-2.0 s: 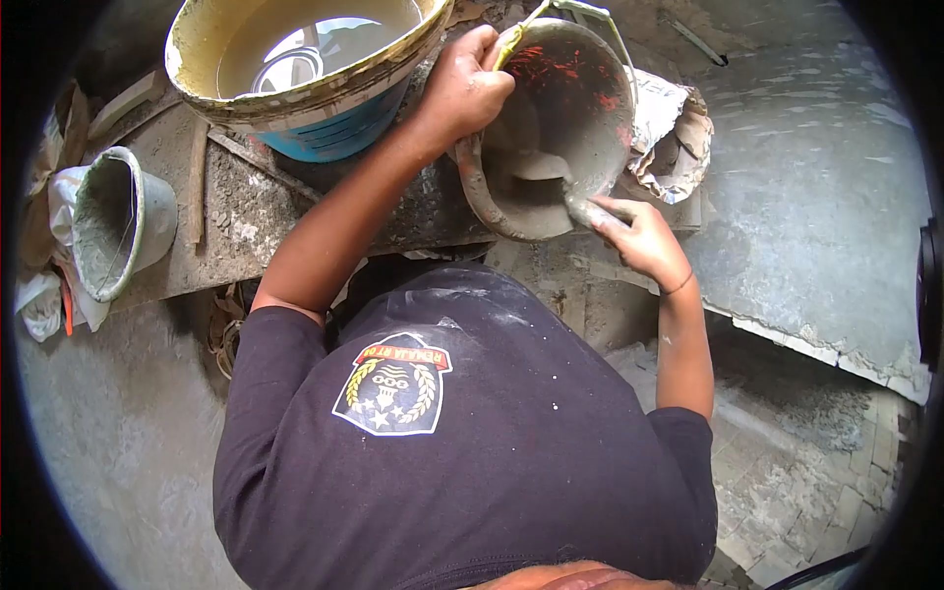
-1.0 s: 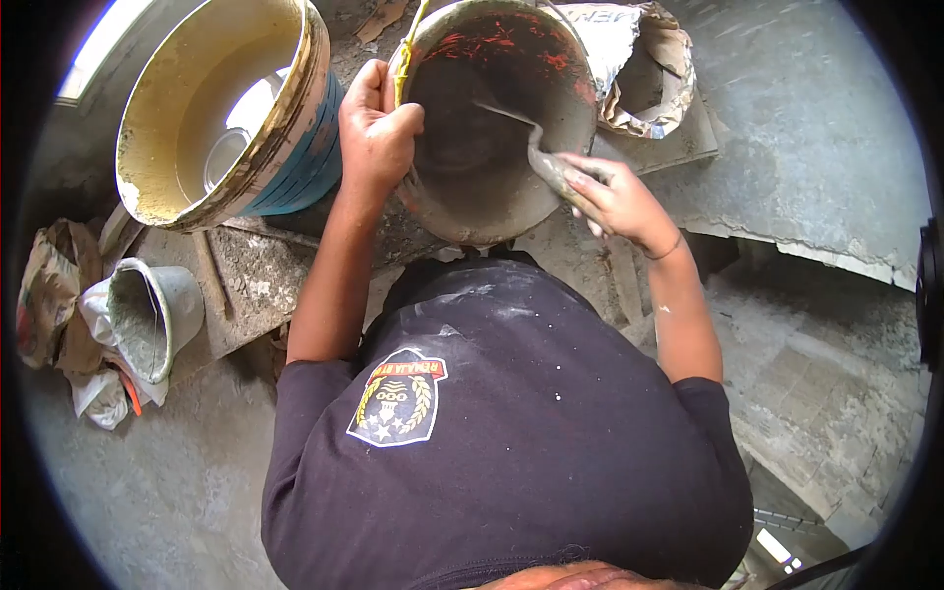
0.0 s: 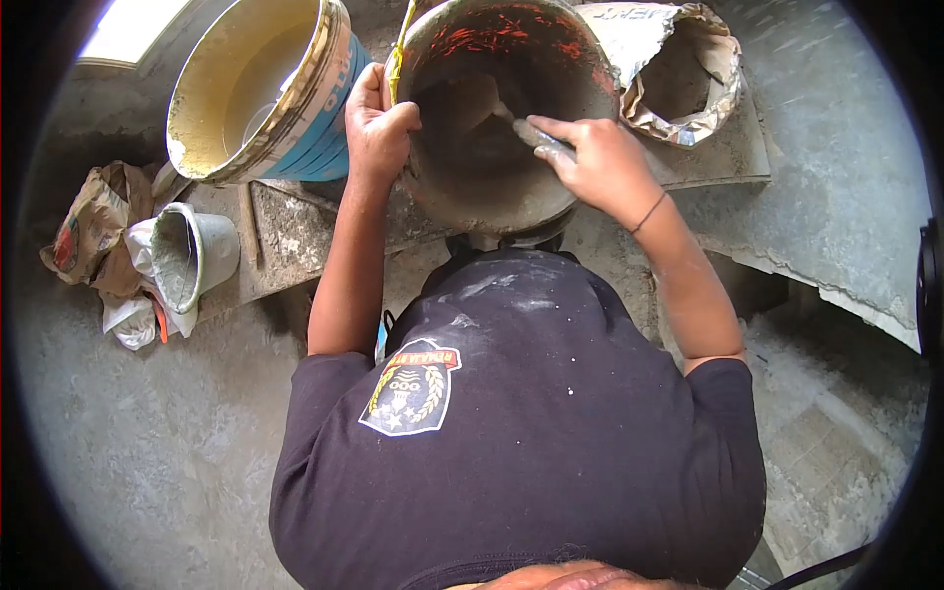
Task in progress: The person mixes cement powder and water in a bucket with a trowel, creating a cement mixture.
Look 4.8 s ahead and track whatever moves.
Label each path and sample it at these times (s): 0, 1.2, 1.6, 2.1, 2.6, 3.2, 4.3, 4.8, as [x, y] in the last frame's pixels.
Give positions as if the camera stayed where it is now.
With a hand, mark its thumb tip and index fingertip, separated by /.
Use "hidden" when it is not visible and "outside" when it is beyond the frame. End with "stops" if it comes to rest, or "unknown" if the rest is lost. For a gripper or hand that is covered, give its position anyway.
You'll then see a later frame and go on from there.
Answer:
cement-coated orange bucket with yellow handle: [504, 115] [503, 116] [503, 113] [520, 113] [523, 116] [521, 119] [523, 119] [510, 116]
cement-coated trowel: [501, 112] [543, 93] [547, 144] [563, 131] [548, 119] [540, 125] [553, 124] [555, 117]
left hand: [413, 106]/[403, 90] [415, 109]/[406, 91] [418, 106]/[404, 93] [445, 108]/[431, 94] [445, 117]/[438, 98] [438, 122]/[434, 100] [440, 127]/[433, 105] [429, 116]/[418, 100]
right hand: [551, 152]/[541, 123] [578, 145]/[573, 117] [584, 178]/[582, 157] [586, 184]/[587, 157] [560, 165]/[568, 140] [550, 170]/[558, 142] [573, 185]/[573, 149] [573, 172]/[574, 142]

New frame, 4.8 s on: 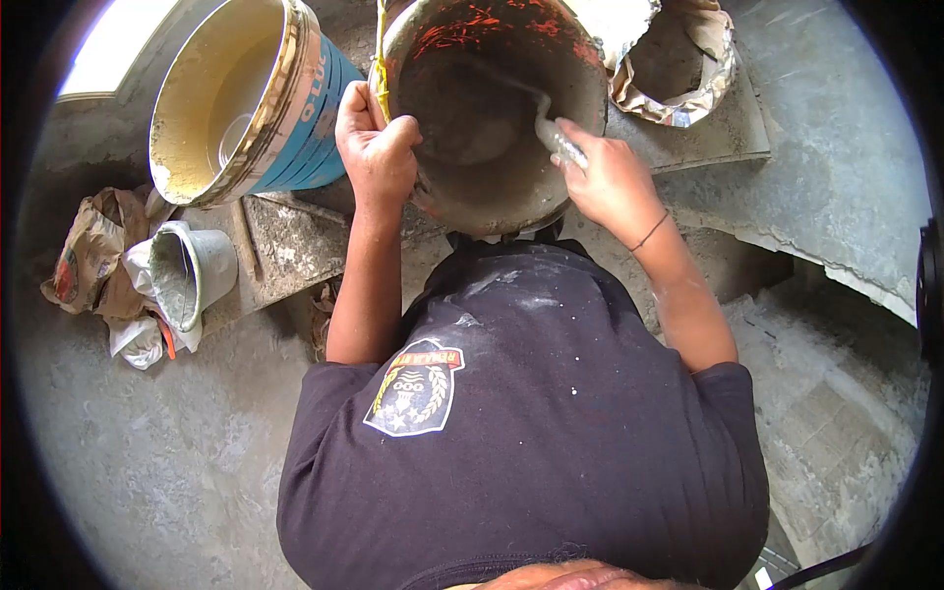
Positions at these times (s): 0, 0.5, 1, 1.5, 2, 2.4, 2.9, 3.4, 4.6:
cement-coated orange bucket with yellow handle: [491, 111] [490, 109] [496, 112] [499, 110] [502, 111] [496, 111] [495, 111] [495, 110] [470, 104]
cement-coated trowel: [541, 106] [548, 102] [554, 101] [551, 152] [518, 150] [521, 147] [554, 82] [542, 155] [566, 164]
left hand: [406, 118]/[393, 103] [406, 118]/[394, 99] [417, 123]/[407, 105] [424, 115]/[411, 102] [421, 115]/[410, 99] [411, 114]/[398, 99] [412, 115]/[398, 102] [412, 111]/[404, 92] [383, 108]/[367, 98]
right hand: [564, 163]/[563, 131] [567, 161]/[569, 129] [575, 164]/[573, 131] [585, 201]/[581, 172] [560, 202]/[548, 181] [584, 192]/[558, 164] [623, 133]/[587, 104] [584, 193]/[573, 165] [614, 216]/[617, 178]

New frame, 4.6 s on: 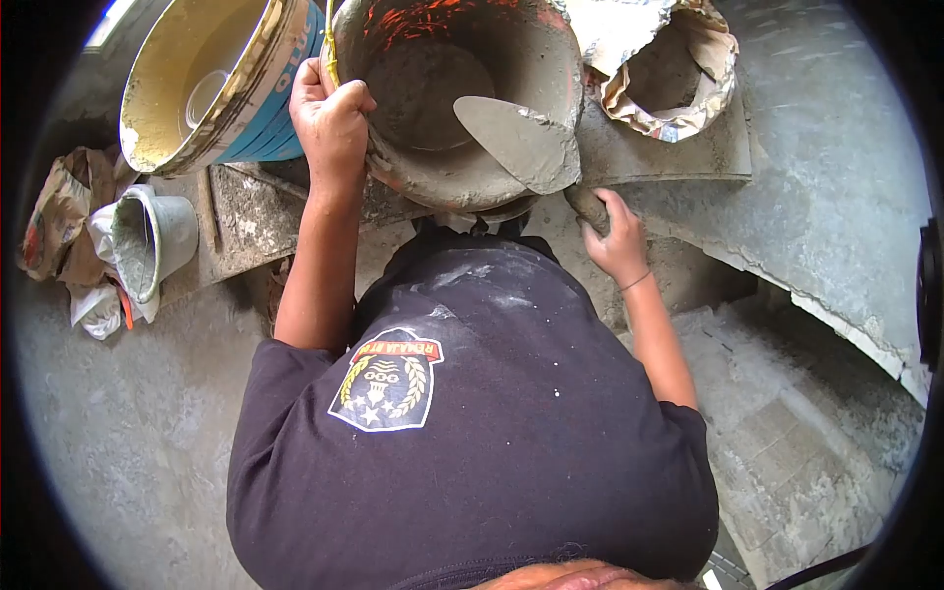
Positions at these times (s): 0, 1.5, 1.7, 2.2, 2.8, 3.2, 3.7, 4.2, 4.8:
cement-coated trowel: [543, 162] [586, 212] [599, 222] [592, 180] [564, 145] [586, 192] [621, 189] [585, 193] [592, 186]
left hand: [362, 85]/[347, 74] [367, 74]/[354, 57] [366, 78]/[350, 64] [350, 77]/[336, 73] [334, 76]/[328, 71] [337, 73]/[327, 79] [345, 75]/[338, 70] [349, 72]/[341, 72] [358, 71]/[353, 60]
right hand: [585, 220]/[594, 183] [596, 255]/[603, 249] [612, 264]/[618, 258] [600, 286]/[597, 241] [585, 211]/[590, 201] [601, 236]/[604, 227] [658, 271]/[665, 240] [656, 284]/[639, 226] [657, 263]/[637, 213]

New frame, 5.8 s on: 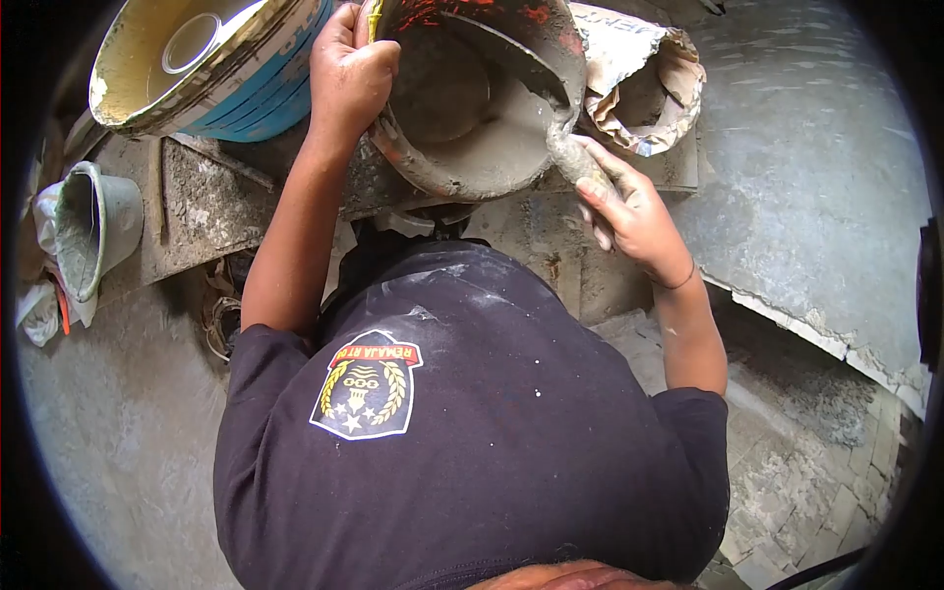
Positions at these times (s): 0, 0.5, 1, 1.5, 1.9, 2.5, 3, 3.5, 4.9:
cement-coated orange bucket with yellow handle: [472, 86] [475, 83] [480, 75] [489, 73] [458, 73] [429, 75] [440, 73] [462, 73] [500, 66]
cement-coated trowel: [558, 106] [582, 103] [713, 139] [712, 92] [693, 71] [662, 88] [649, 80] [631, 97] [744, 160]
left hand: [388, 51]/[380, 39] [391, 50]/[384, 38] [383, 50]/[375, 41] [384, 53]/[386, 32] [356, 71]/[357, 42] [330, 89]/[333, 54] [345, 91]/[345, 62] [366, 87]/[364, 71] [408, 41]/[406, 22]
right hand: [580, 183]/[570, 144] [640, 188]/[598, 152] [722, 233]/[716, 191] [731, 129]/[733, 118] [704, 96]/[708, 91] [670, 103]/[671, 98] [652, 96]/[656, 95] [636, 114]/[634, 105] [780, 201]/[758, 183]

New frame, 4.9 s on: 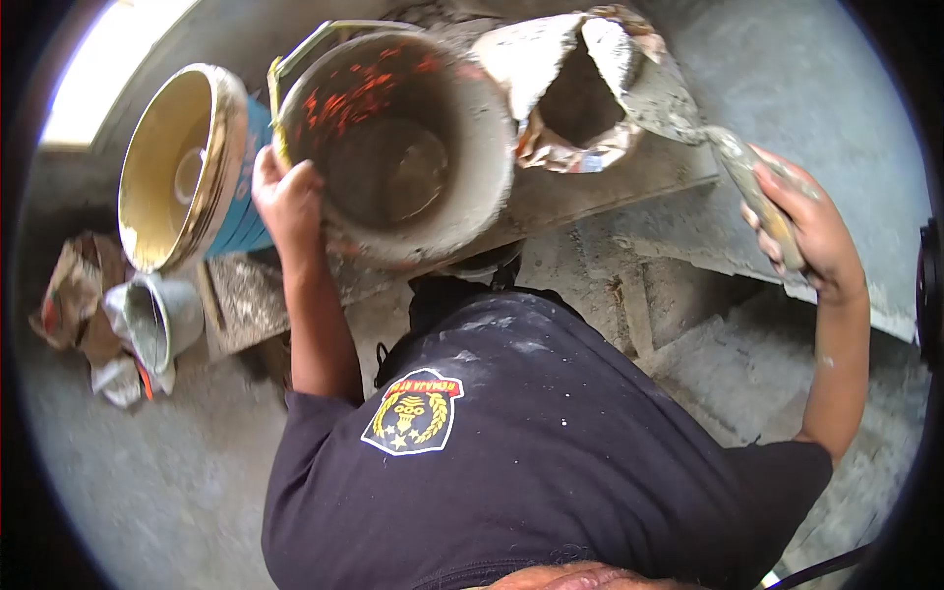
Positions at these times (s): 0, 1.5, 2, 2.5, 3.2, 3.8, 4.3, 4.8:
cement-coated orange bucket with yellow handle: [395, 147] [370, 182] [376, 184] [371, 184] [348, 179] [337, 176] [360, 172] [368, 175]
cement-coated trowel: [696, 130] [417, 191] [440, 152] [408, 226] [444, 188] [422, 209] [418, 120] [410, 157]
left hand: [308, 166]/[297, 153] [314, 192]/[304, 187] [319, 193]/[306, 185] [313, 190]/[305, 185] [309, 182]/[298, 144] [303, 186]/[291, 151] [306, 186]/[292, 175] [307, 190]/[292, 184]
right hand: [756, 166]/[732, 151] [475, 239]/[448, 199] [480, 189]/[457, 159] [464, 258]/[442, 232] [475, 199]/[446, 177] [466, 226]/[437, 194] [457, 147]/[443, 132] [457, 190]/[457, 180]

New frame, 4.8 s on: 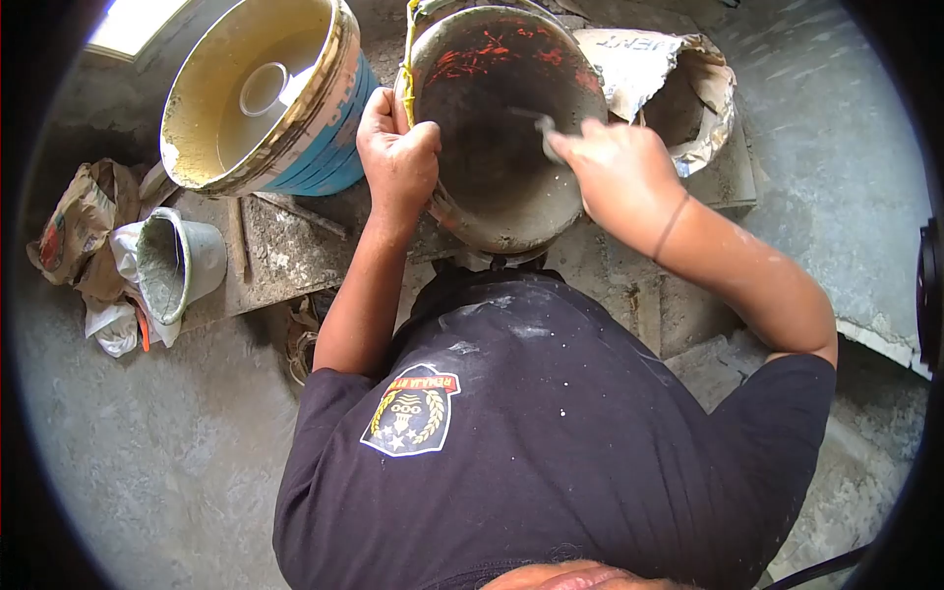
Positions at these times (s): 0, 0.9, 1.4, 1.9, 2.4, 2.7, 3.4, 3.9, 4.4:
cement-coated trowel: [541, 124] [515, 131] [549, 160] [551, 109] [553, 151] [525, 124] [524, 151] [557, 148] [559, 95]
right hand: [585, 165]/[581, 157] [567, 181]/[547, 156] [595, 184]/[571, 168] [584, 146]/[568, 129] [604, 176]/[579, 150] [584, 165]/[559, 134] [581, 189]/[560, 159] [591, 185]/[578, 171] [584, 138]/[568, 118]

